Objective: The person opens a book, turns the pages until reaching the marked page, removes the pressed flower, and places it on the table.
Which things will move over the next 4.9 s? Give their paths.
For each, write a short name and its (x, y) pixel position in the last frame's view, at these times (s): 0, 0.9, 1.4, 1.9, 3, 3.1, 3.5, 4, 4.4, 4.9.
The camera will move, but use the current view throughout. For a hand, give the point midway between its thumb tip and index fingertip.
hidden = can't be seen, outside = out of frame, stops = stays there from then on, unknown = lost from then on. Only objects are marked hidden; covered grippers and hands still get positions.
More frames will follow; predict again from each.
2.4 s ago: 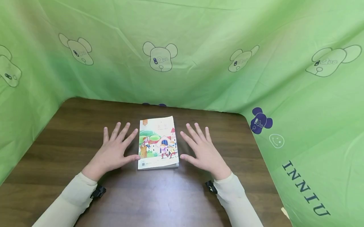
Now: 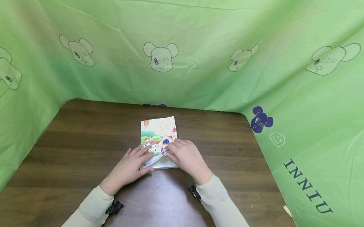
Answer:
illustrated paperback book: (159, 142) (158, 144) (154, 143) (152, 143) (150, 145) stops
left hand: (163, 161) (150, 144) (147, 147) (145, 150) (156, 161) (159, 162) (162, 165) (160, 159) (153, 146) (153, 149)
right hand: (176, 153) (177, 156) (177, 162) (179, 163) (183, 163) (183, 162) (182, 159) (190, 146) (186, 154) (182, 162)

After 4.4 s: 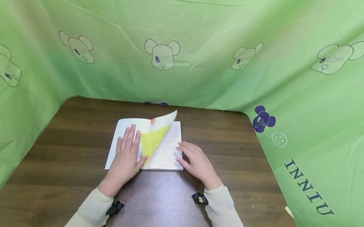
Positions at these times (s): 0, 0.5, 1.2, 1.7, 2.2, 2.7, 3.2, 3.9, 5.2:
left hand: (153, 145) (154, 148) (150, 154) (155, 158) (160, 163) (163, 165) (162, 159) (155, 149) (158, 159)
right hand: (187, 154) (182, 162) (182, 164) (185, 166) (188, 165) (186, 160) (188, 152) (186, 156) (182, 165)

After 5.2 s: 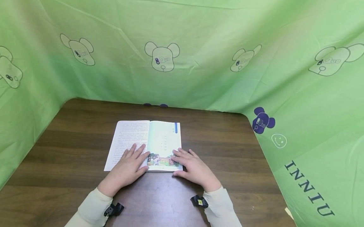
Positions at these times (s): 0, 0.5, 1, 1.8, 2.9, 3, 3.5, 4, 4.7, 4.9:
left hand: (158, 160) (158, 161) (164, 166) (162, 161) (156, 153) (156, 153) (153, 155) (155, 157) (160, 163) (162, 164)
right hand: (181, 166) (185, 168) (185, 163) (188, 154) (183, 167) (183, 167) (184, 168) (186, 168) (186, 162) (186, 161)

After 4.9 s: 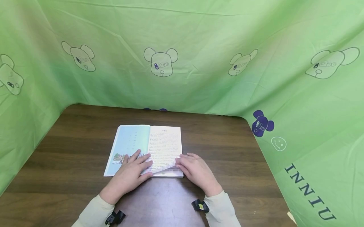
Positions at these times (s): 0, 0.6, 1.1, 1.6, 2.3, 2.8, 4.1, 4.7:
left hand: (162, 168) (158, 156) (152, 153) (153, 158) (157, 162) (160, 165) (161, 164) (152, 151)
right hand: (186, 164) (188, 158) (182, 169) (182, 172) (186, 173) (187, 169) (191, 157) (187, 162)

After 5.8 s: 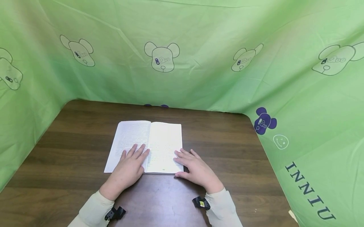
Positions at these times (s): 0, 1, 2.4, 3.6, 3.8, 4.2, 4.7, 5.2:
left hand: (154, 157) (159, 163) (160, 156) (153, 154) (152, 157) (157, 160) (160, 163) (162, 165)
right hand: (184, 167) (187, 168) (190, 154) (183, 168) (183, 168) (185, 170) (186, 167) (185, 160)

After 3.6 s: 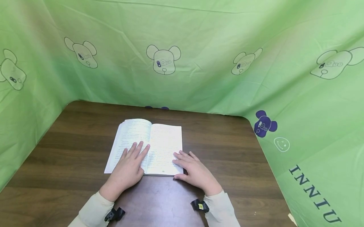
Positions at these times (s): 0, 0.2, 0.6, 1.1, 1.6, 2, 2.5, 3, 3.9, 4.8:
left hand: (153, 155) (153, 158) (157, 161) (160, 164) (162, 166) (161, 158) (156, 150) (158, 151) (155, 156) (159, 160)
right hand: (183, 169) (183, 169) (185, 171) (186, 168) (185, 162) (188, 155) (185, 160) (182, 165) (182, 167) (184, 170)

